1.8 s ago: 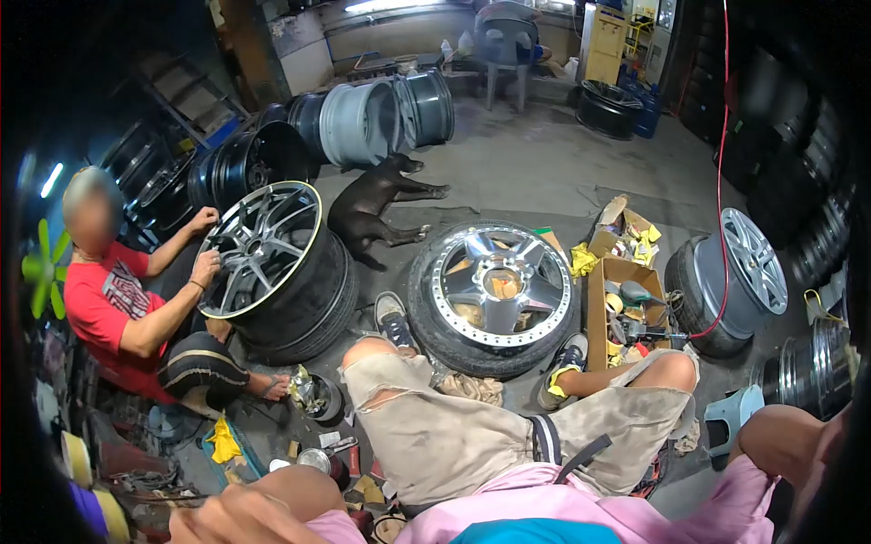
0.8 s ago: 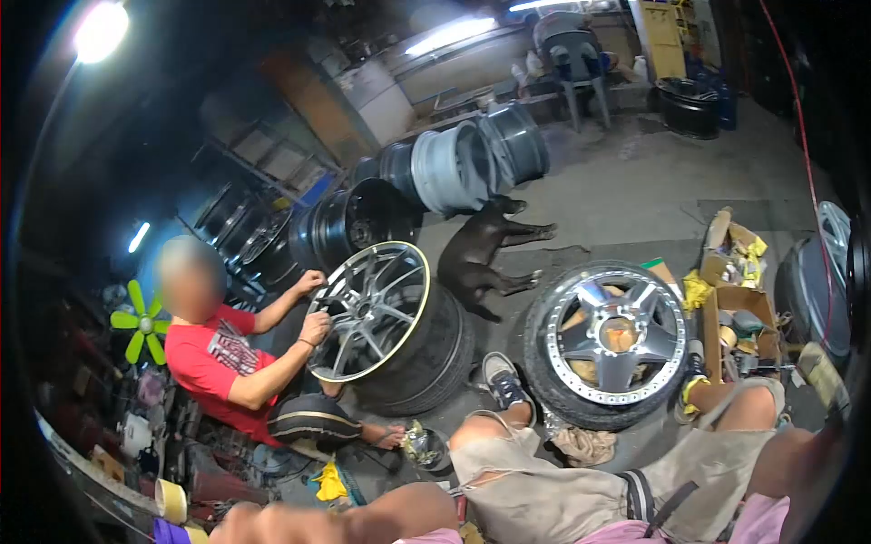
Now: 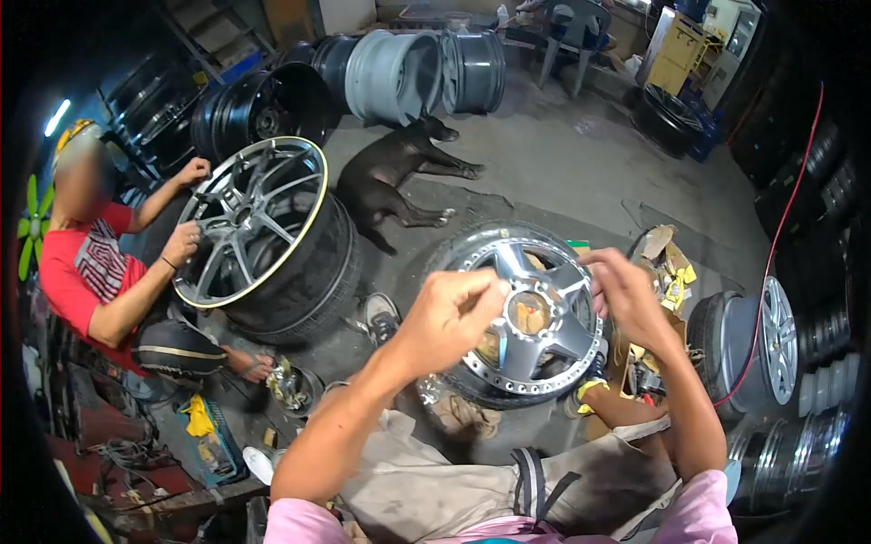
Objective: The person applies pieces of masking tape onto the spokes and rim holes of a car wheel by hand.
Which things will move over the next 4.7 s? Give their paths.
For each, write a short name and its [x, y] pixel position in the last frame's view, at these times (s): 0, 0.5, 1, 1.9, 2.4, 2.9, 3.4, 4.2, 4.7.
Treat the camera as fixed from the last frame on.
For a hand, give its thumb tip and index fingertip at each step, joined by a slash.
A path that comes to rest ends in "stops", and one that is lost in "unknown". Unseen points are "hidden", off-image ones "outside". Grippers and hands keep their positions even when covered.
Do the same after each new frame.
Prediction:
crumpled wad of masking tape: hidden hidden [490, 279] [496, 339] hidden hidden hidden hidden hidden
thin metal blade tool: hidden hidden hidden hidden [588, 306] [598, 313] [577, 314] [563, 316] [557, 318]
left hand: [502, 286]/[484, 316] [532, 258]/[544, 252] [474, 287]/[483, 283] [504, 357]/[499, 358] [525, 294]/[524, 286] [537, 290]/[534, 288] [544, 312]/[543, 316] [541, 328]/[543, 331] [542, 327]/[543, 327]
right hand: [598, 272]/[580, 271] [539, 305]/[532, 294] [607, 337]/[608, 338] [589, 255]/[592, 264] [595, 315]/[589, 302] [596, 318]/[592, 308] [574, 327]/[574, 324] [572, 328]/[568, 324] [566, 332]/[560, 322]

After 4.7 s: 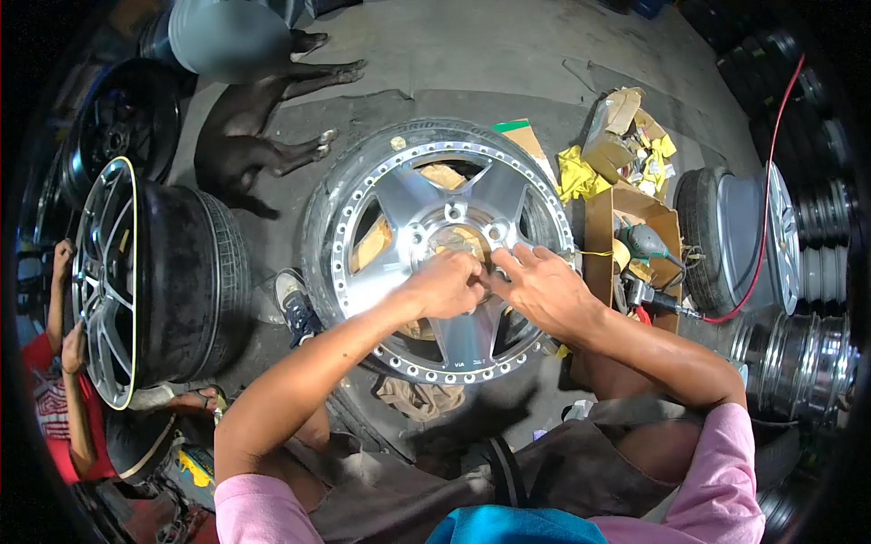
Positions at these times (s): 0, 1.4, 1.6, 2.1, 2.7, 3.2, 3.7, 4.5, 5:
thin metal blade tool: [498, 273] hidden hidden [489, 285] [471, 293] [462, 298] [448, 293] stops
left hand: [477, 289]/[481, 284] [475, 266]/[468, 261] [470, 223]/[460, 239] [418, 234]/[427, 246] [424, 257]/[426, 265] [426, 276]/[427, 273] [422, 292]/[427, 288] stops
right hand: [517, 294]/[505, 277] [577, 518]/[513, 505] [580, 475]/[526, 456] [501, 319]/[494, 307] [482, 321]/[477, 308] [466, 327]/[460, 303] [463, 329]/[459, 312] stops

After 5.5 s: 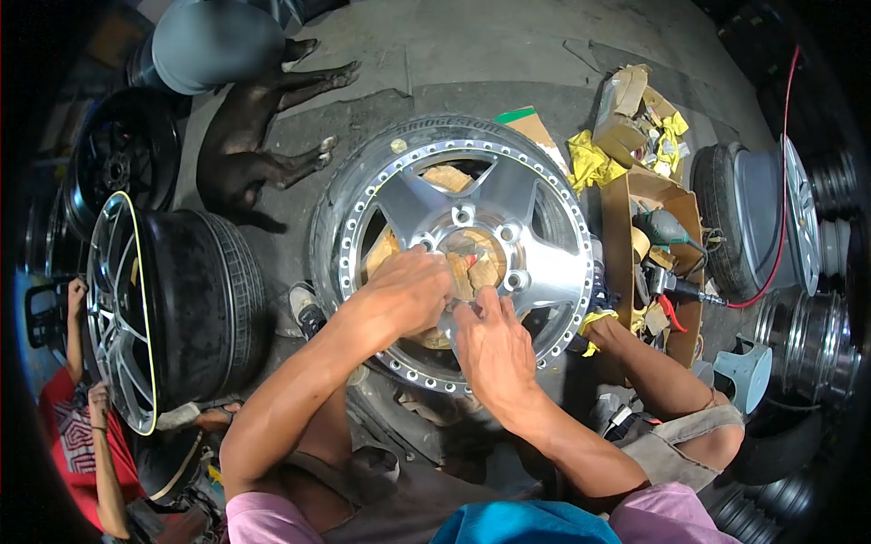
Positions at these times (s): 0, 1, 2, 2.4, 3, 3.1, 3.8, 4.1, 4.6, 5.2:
crumpled wad of masking tape: hidden hidden hidden hidden [289, 442] [309, 434] [303, 430] [333, 414] [485, 437] [506, 459]
thin metal blade tool: [465, 303] [533, 298] hidden hidden [568, 464] [569, 450] [521, 392] [520, 413] [555, 437] [556, 399]
left hand: [431, 298]/[436, 299] [448, 288]/[446, 284] [395, 153]/[399, 185] unknown
right hand: [471, 332]/[468, 317] [532, 330]/[530, 308] [571, 312]/[567, 292] [629, 397]/[628, 384] [569, 468]/[570, 458] [565, 455]/[569, 445] [523, 397]/[528, 385] [519, 419]/[524, 405] [532, 440]/[520, 435] [537, 405]/[530, 405]

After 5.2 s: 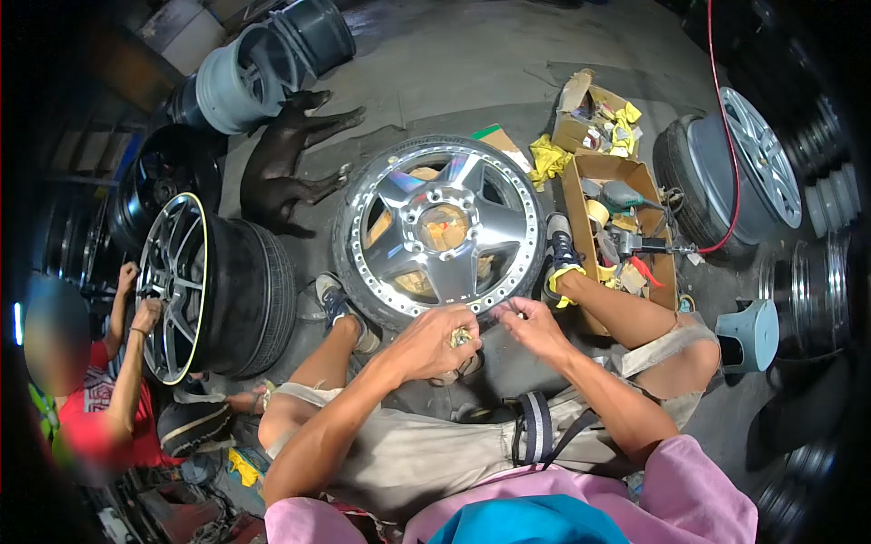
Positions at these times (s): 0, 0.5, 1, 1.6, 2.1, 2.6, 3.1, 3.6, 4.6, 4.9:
crumpled wad of masking tape: [460, 337] [481, 331] [479, 330] [477, 329] [484, 303] [486, 305] [481, 313] [485, 316] stops
thin metal blade tool: [512, 311] [539, 278] [545, 272] [539, 258] [539, 259] [538, 262] stops
left hand: [477, 345]/[466, 337] [489, 335]/[484, 324] [496, 324]/[480, 326] [492, 336]/[478, 328] [481, 328]/[483, 299] [483, 328]/[483, 298] [487, 327]/[483, 293] [490, 327]/[490, 296] stops
right hand: [494, 315]/[493, 320] [536, 278]/[538, 277] [539, 271]/[540, 270] [540, 254]/[536, 260] [540, 256]/[536, 262] [536, 261]/[533, 266] [539, 263]/[534, 264] [539, 265]/[534, 266] [534, 267]/[527, 272] [538, 266]/[533, 268]

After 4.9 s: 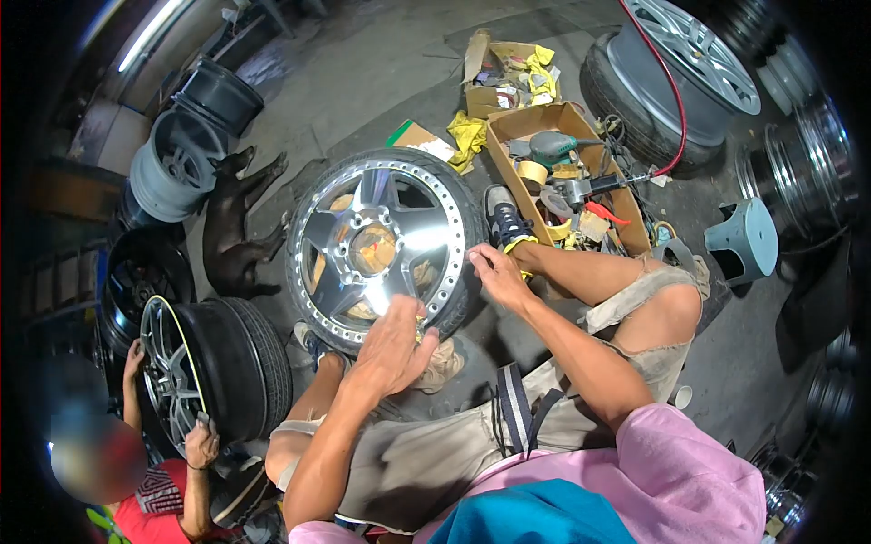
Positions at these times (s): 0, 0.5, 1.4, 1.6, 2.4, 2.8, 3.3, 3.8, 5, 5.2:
crumpled wad of masking tape: [419, 329] [409, 351] hidden hidden hidden hidden hidden hidden hidden hidden
thin metal blade tool: [475, 257] [473, 276] hidden hidden [421, 316] [417, 321] [377, 337] [376, 340] [398, 331] [402, 327]
left hand: [423, 337]/[414, 310] [417, 357]/[407, 338] [419, 375]/[412, 362] [415, 372]/[408, 361] [403, 383]/[397, 372] [391, 377]/[386, 375] [376, 363]/[370, 351] [381, 364]/[368, 340] [372, 338]/[369, 344] [375, 333]/[371, 340]
right hand: [472, 256]/[470, 258] [469, 276]/[470, 276] [460, 273]/[469, 276] [458, 274]/[465, 275] [426, 322]/[423, 306] [419, 330]/[419, 315] [381, 337]/[376, 330] [384, 339]/[379, 333] [402, 335]/[396, 328] [406, 332]/[400, 326]

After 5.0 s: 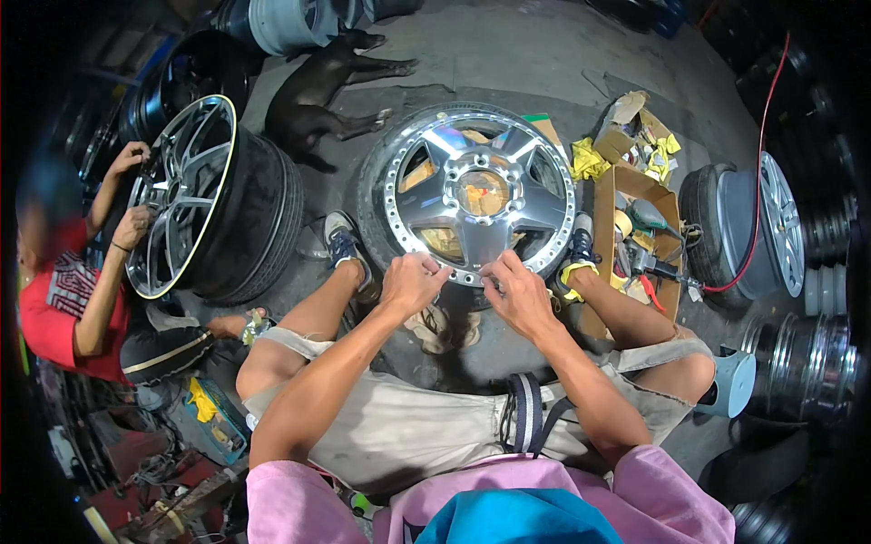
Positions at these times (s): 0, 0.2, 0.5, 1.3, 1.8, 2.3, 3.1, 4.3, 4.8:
crumpled wad of masking tape: hidden hidden hidden hidden hidden [377, 291] [289, 207] [397, 249] [324, 256]
thin metal blade tool: [487, 277] [495, 277] [498, 276] [499, 277] [505, 276] [519, 261] [528, 259] [522, 265] [530, 256]
left hand: [445, 270]/[433, 273] [449, 267]/[435, 271] [423, 279]/[411, 278] [417, 274]/[406, 273] [434, 271]/[417, 282] [379, 273]/[372, 279] [296, 180]/[303, 199] [418, 252]/[402, 250] [326, 236]/[316, 239]
right hand: [488, 283]/[488, 274] [494, 283]/[495, 274] [496, 278]/[496, 269] [496, 280]/[496, 270] [499, 278]/[501, 267] [513, 265]/[515, 255] [521, 259]/[523, 250] [515, 266]/[516, 256] [526, 258]/[528, 247]

